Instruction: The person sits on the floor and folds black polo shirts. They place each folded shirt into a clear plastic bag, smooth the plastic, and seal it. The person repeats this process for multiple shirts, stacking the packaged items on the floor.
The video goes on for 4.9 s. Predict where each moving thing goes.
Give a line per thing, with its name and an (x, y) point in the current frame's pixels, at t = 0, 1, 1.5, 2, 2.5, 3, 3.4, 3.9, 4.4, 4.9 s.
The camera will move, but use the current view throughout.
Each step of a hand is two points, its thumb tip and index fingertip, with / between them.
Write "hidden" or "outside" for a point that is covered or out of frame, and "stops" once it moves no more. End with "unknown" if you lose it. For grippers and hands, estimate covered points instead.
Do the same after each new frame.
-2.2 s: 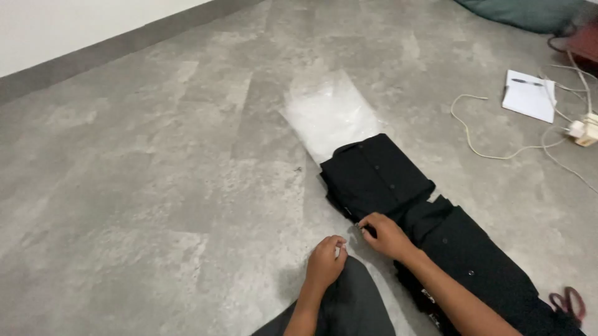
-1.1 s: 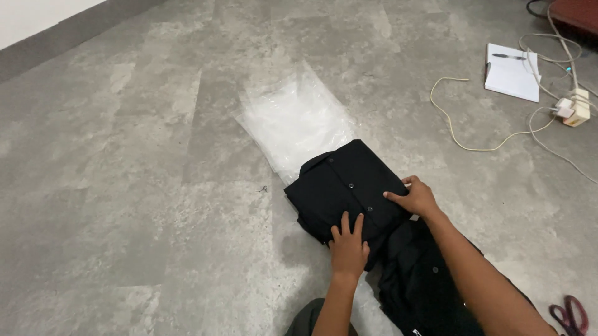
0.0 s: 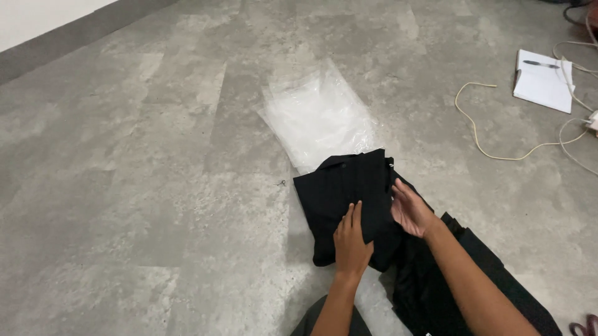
black polo shirt with white logos: (344, 201) (197, 299) (195, 316) (217, 318) (214, 319) (216, 315) (200, 321) (206, 314) (205, 314) (210, 302)
left hand: (372, 239)/(360, 202) (180, 329)/(184, 305) outside outside (150, 328)/(141, 325) (144, 323)/(140, 328) (164, 317)/(142, 305) (192, 312)/(167, 298) (225, 268)/(216, 251) (312, 192)/(309, 179)
right hand: (396, 180)/(372, 181) (222, 274)/(222, 272) (217, 267)/(237, 250) (231, 285)/(238, 259) (216, 265)/(215, 251) (222, 253)/(227, 251) (188, 294)/(183, 267) (193, 308)/(188, 274) (284, 192)/(280, 176) (329, 154)/(329, 149)

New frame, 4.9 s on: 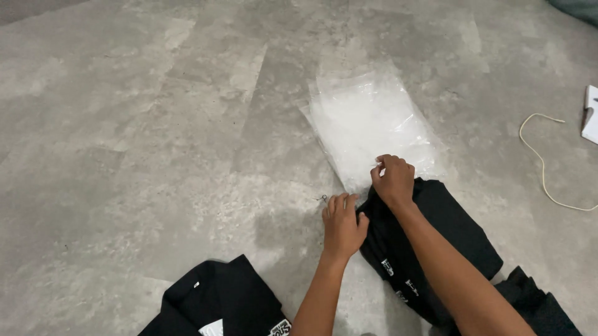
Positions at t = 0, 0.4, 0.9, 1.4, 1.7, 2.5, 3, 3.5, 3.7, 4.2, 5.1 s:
black polo shirt with white logos: (217, 306) (217, 306) (217, 306) (217, 306) (217, 306) (217, 306) (229, 328) outside outside (222, 275) (256, 299)
clear plastic bag: (374, 135) (366, 165) (293, 231) (210, 318) outside outside outside outside outside outside outside
left hand: (362, 214)/(359, 197) (327, 192)/(311, 198) (234, 253)/(237, 250) outside outside outside outside outside outside outside outside
right hand: (378, 168)/(378, 162) (324, 213)/(319, 197) (297, 225)/(290, 213) (238, 275)/(254, 267) (195, 328)/(203, 324) outside (239, 308)/(267, 274) outside/(250, 308) (241, 327)/(250, 301) (266, 271)/(263, 270) (283, 290)/(306, 284)

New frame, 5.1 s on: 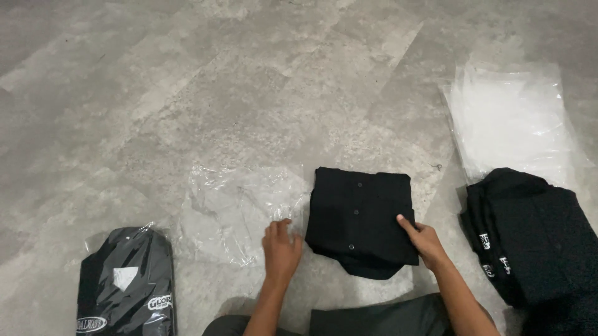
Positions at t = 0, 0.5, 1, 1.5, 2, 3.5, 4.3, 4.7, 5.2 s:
black polo shirt with white logos: (361, 220) (366, 222) (357, 222) (356, 224) (361, 223) (349, 232) (353, 239) (342, 238) (325, 250)
clear plastic bag: (243, 215) (242, 216) (242, 216) (242, 216) (245, 212) (266, 215) (263, 207) (260, 201) (256, 205)
left hand: (295, 234)/(290, 220) (340, 234)/(312, 223) (351, 235)/(339, 226) (367, 237)/(362, 251) (286, 240)/(269, 225) (334, 264)/(304, 234) (292, 239)/(291, 237) (282, 222)/(284, 220) (287, 223)/(288, 216)
right hand: (397, 215)/(406, 226) (390, 233)/(405, 212) (356, 237)/(371, 207) (343, 247)/(376, 211) (361, 242)/(381, 208) (336, 255)/(371, 217) (357, 265)/(369, 218) (354, 269)/(358, 223) (336, 272)/(324, 239)

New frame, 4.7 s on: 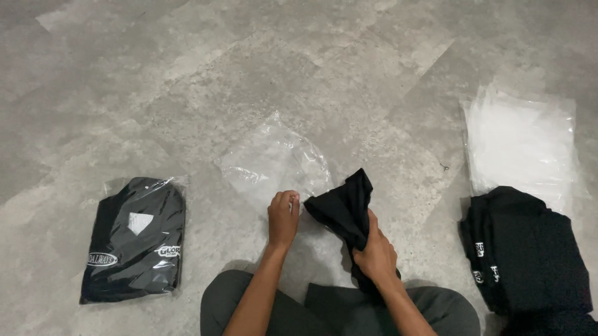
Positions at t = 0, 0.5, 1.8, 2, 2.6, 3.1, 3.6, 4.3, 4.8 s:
black polo shirt with white logos: (349, 222) (331, 231) (323, 200) (324, 198) (341, 201) (342, 202) (340, 197) (328, 188) (315, 178)
clear plastic bag: (277, 175) (274, 177) (299, 168) (298, 162) (321, 165) (321, 164) (320, 166) (322, 178) (313, 174)
left hand: (296, 197)/(298, 196) (303, 197)/(304, 191) (318, 210)/(321, 207) (316, 213)/(310, 198) (314, 217)/(307, 212) (331, 220)/(300, 212) (321, 228)/(322, 227) (328, 239)/(332, 241) (323, 236)/(323, 230)
right hand: (357, 251)/(368, 210) (338, 252)/(334, 219) (330, 224)/(339, 193) (327, 220)/(339, 188) (340, 212)/(361, 187) (342, 213)/(362, 187) (340, 210)/(361, 194) (328, 199)/(343, 192) (322, 191)/(333, 178)

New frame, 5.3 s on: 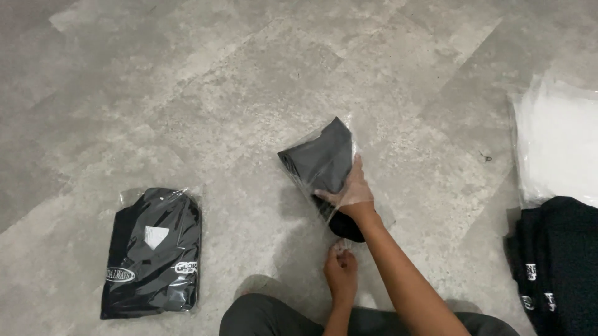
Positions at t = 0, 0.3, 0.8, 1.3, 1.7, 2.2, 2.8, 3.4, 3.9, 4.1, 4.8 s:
black polo shirt with white logos: (325, 175) (324, 176) (329, 181) (334, 185) (333, 186) (332, 179) (333, 180) (357, 199) (356, 192) (359, 184) (363, 188)
clear plastic bag: (325, 175) (327, 178) (329, 184) (333, 190) (332, 193) (331, 186) (332, 188) (354, 204) (352, 196) (355, 188) (358, 193)
left hand: (347, 249)/(341, 241) (344, 250)/(341, 242) (341, 256)/(341, 247) (322, 254)/(305, 244) (317, 259)/(301, 252) (316, 254)/(304, 246) (316, 252)/(301, 247) (320, 259)/(304, 244) (331, 254)/(332, 223) (335, 246)/(334, 215) (331, 267)/(331, 238)
right hand: (314, 192)/(360, 153) (345, 182)/(357, 159) (342, 201)/(360, 173) (311, 200)/(340, 177) (303, 213)/(330, 173) (316, 202)/(337, 169) (319, 206)/(332, 175) (368, 251)/(380, 220) (353, 245)/(368, 215) (355, 237)/(367, 209) (431, 250)/(426, 240)

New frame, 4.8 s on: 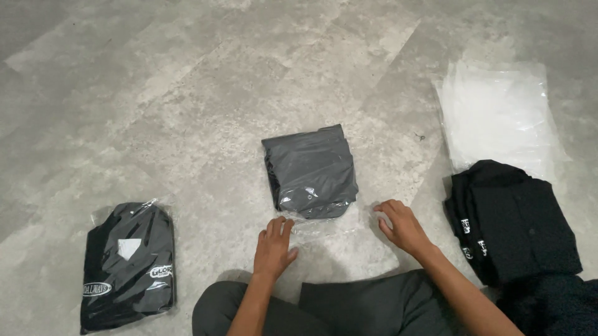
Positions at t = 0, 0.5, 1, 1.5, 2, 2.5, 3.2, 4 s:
left hand: (295, 249)/(293, 223) (284, 231)/(290, 229) (282, 235)/(291, 231) (277, 246)/(283, 238) (281, 221)/(283, 225) (279, 216)/(280, 221) (277, 215)/(266, 217) (260, 205)/(251, 201)
right hand: (381, 219)/(375, 212) (358, 214)/(359, 216) (353, 218)/(354, 218) (365, 227)/(363, 223) (367, 213)/(363, 214) (365, 206)/(362, 209) (363, 205)/(368, 202) (377, 189)/(376, 190)

